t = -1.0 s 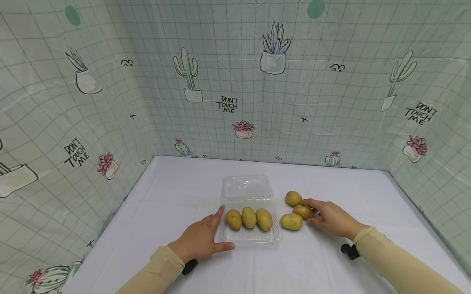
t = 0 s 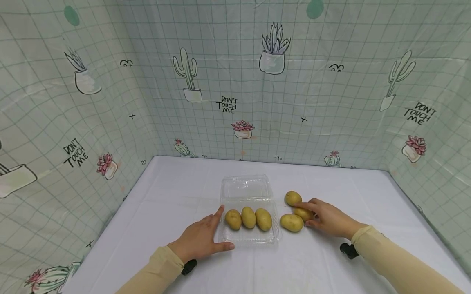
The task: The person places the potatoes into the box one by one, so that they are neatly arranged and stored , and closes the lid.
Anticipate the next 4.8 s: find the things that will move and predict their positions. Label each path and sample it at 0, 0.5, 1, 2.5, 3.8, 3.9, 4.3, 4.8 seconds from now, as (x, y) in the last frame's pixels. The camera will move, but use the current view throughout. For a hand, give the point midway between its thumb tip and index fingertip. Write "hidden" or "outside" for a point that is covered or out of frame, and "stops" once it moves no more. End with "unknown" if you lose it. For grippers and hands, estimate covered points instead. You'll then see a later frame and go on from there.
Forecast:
yellow potato: (303, 212) (306, 210) (298, 202) (263, 209) (250, 220) (248, 221) (245, 225) (241, 230)
right hand: (301, 213) (304, 210) (297, 203) (261, 209) (247, 219) (246, 221) (243, 224) (239, 230)

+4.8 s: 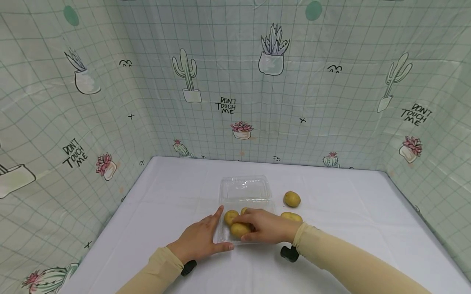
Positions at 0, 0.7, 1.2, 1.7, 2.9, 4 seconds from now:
right hand: (239, 230) (239, 231) (238, 231) (238, 232) (248, 219) (296, 210)

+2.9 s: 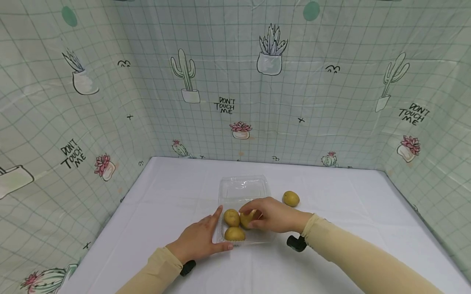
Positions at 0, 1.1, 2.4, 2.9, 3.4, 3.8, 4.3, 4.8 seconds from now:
right hand: (247, 219) (295, 210) (288, 218) (287, 219) (287, 220) (287, 220) (287, 219) (290, 214)

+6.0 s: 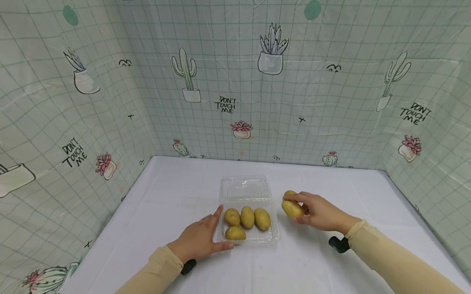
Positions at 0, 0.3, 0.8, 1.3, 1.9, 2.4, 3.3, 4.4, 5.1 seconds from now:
long yellow potato: (292, 209) (290, 207) (284, 205) (277, 207) (268, 211) (262, 217) (256, 225) (255, 229) (252, 230)
right hand: (289, 208) (286, 207) (280, 206) (272, 208) (265, 210) (258, 216) (253, 225) stops

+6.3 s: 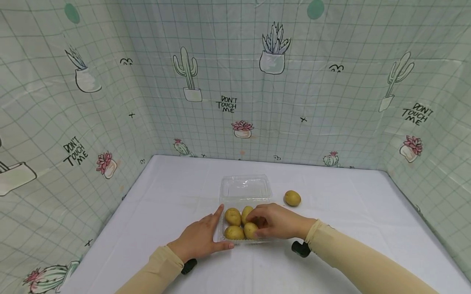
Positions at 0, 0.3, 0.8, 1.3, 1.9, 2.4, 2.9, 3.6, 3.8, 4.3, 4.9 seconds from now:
right hand: (252, 228) (251, 228) (252, 228) (264, 213) (287, 202) (293, 199) (296, 196) (292, 196) stops

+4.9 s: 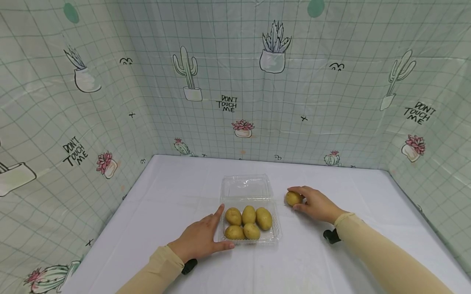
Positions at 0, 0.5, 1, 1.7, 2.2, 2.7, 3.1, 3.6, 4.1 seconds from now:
round yellow potato: (294, 198) (291, 198) (282, 203) (275, 212) (271, 218) (271, 222) (271, 223) (272, 228) (270, 230)
right hand: (291, 198) (289, 198) (280, 203) (273, 210) (271, 216) (271, 220) (270, 222) (269, 227) (268, 229)

